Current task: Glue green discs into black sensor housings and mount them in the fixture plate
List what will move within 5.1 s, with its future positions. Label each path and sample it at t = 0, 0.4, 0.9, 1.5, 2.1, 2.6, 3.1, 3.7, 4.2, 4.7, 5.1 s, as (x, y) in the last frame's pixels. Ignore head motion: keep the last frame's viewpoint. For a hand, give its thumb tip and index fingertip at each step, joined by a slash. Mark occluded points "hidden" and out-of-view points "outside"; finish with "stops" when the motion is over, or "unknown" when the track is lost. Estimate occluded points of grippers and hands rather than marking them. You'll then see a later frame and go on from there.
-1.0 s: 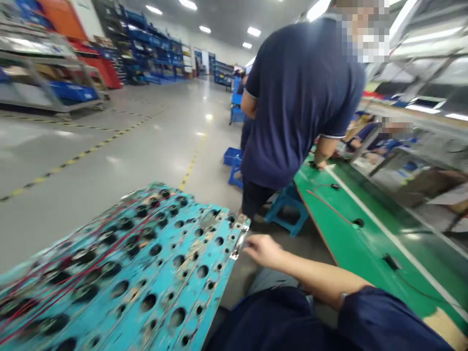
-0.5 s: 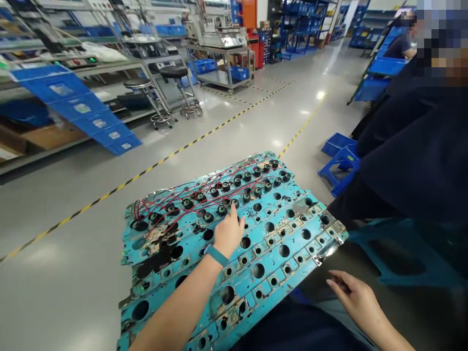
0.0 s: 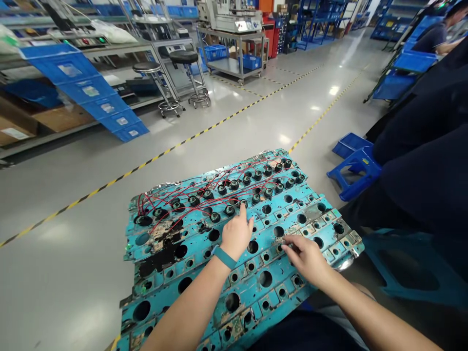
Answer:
black sensor housing with green disc and red wire: (243, 204) (243, 205) (230, 191) outside outside outside outside outside outside hidden hidden
left hand: (250, 219)/(242, 205) (250, 205)/(241, 199) (236, 192)/(231, 195) outside (307, 349)/(300, 342) outside/(319, 350) outside outside outside unknown
right hand: (284, 245)/(281, 241) (292, 259)/(289, 255) (336, 295)/(329, 286) outside outside outside outside outside outside unknown

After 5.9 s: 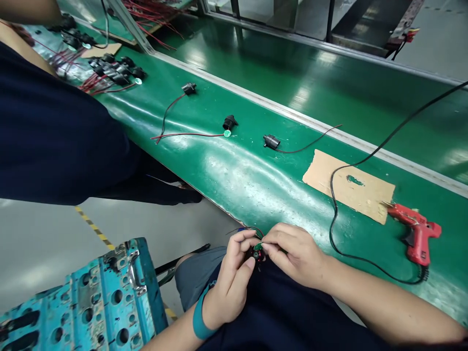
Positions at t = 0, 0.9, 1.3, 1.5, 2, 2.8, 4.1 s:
black sensor housing with green disc and red wire: (257, 253) (267, 260) (264, 260) (264, 259) (263, 256) (262, 261) (238, 167)
left hand: (249, 256)/(252, 234) (267, 271)/(266, 235) (265, 271)/(262, 234) (263, 270)/(259, 234) (265, 271)/(257, 238) (261, 273)/(252, 244) (257, 179)/(229, 159)
right hand: (267, 245)/(260, 249) (277, 269)/(282, 274) (270, 269)/(274, 273) (272, 261)/(273, 269) (273, 265)/(274, 270) (272, 264)/(269, 272) outside

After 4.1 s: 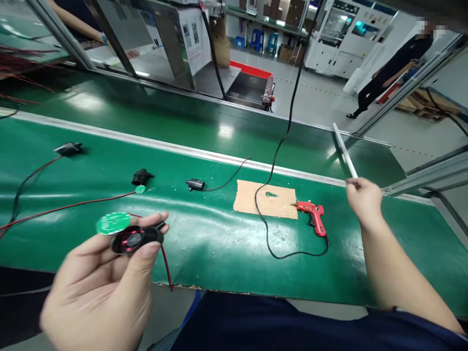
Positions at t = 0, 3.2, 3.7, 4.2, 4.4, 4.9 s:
black sensor housing with green disc and red wire: (136, 239) hidden hidden (208, 223) stops
long translucent glue stick: hidden hidden hidden hidden (222, 250) (356, 214)

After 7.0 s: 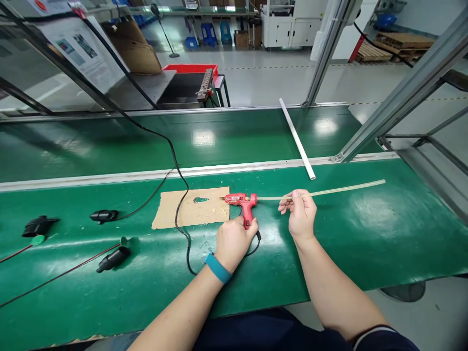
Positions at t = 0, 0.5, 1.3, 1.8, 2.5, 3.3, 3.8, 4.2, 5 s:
black sensor housing with green disc and red wire: (114, 258) (114, 258) (114, 258) (119, 255) (146, 266) (143, 269) (141, 270) (142, 271) (147, 268)
red hot glue gun: (244, 204) (243, 202) (233, 214) (204, 220) (180, 233) (172, 245) (178, 246) (175, 247) (171, 253)
long translucent glue stick: (321, 192) (304, 195) (257, 197) (210, 191) (192, 195) (186, 215) (196, 216) (191, 220) (186, 227)
left hand: (252, 220)/(245, 230) (252, 220)/(244, 229) (238, 255)/(235, 253) (122, 251)/(120, 247) (133, 247)/(151, 259) (126, 248)/(151, 261) (124, 249)/(151, 262) (126, 250)/(151, 263) (130, 256)/(142, 275)
right hand: (296, 191)/(290, 197) (284, 188)/(280, 194) (223, 214)/(232, 216) (196, 224)/(204, 235) (169, 245)/(183, 248) (161, 257)/(175, 269) (170, 260)/(182, 270) (167, 261)/(177, 270) (159, 270)/(173, 279)

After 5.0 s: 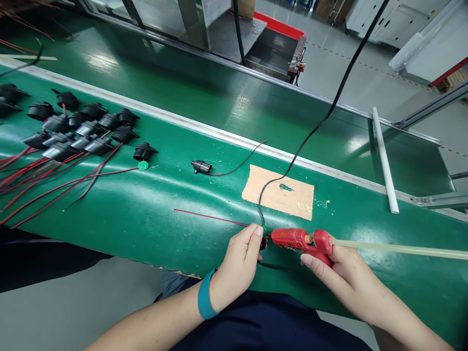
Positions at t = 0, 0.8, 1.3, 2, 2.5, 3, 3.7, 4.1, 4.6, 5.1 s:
black sensor housing with green disc and red wire: (262, 241) (227, 250) (182, 300) (179, 305) (186, 301) (182, 302) (171, 299) (106, 344) outside hidden
red hot glue gun: (305, 243) (324, 213) stops
long translucent glue stick: (401, 249) (378, 239) (354, 257) (354, 257) (354, 257) (354, 257) hidden hidden hidden hidden
left hand: (262, 228)/(262, 247) (221, 231)/(240, 242) (185, 272)/(204, 291) (183, 290)/(194, 303) (191, 303)/(190, 311) (192, 299)/(201, 285) (182, 290)/(180, 246) (112, 335)/(66, 294) outside outside
right hand: (305, 258)/(313, 270) (324, 220)/(327, 226) (208, 275)/(203, 282) (194, 303)/(206, 302) (205, 304)/(217, 310) (203, 306)/(200, 306) (218, 251)/(221, 257) (239, 214)/(257, 218) outside unknown

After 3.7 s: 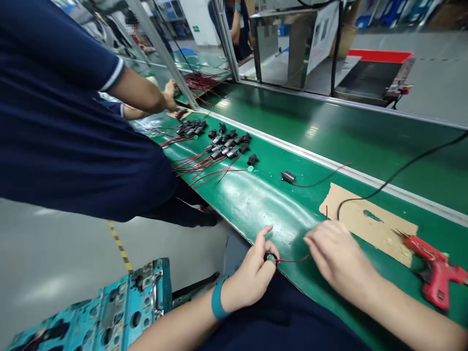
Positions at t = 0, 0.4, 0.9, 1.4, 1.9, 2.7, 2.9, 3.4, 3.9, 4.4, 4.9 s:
black sensor housing with green disc and red wire: (271, 259) (236, 265) (210, 327) outside outside outside outside (150, 332) (167, 346) outside outside
left hand: (272, 260)/(273, 228) (239, 261)/(224, 227) (212, 317)/(206, 270) outside/(173, 320) outside outside/(114, 347) outside/(120, 348) (141, 329)/(164, 309) (167, 330)/(182, 317) outside outside
right hand: (309, 240)/(308, 248) (326, 219)/(343, 228) outside/(186, 332) outside outside outside outside outside/(140, 338) outside/(165, 347) outside outside

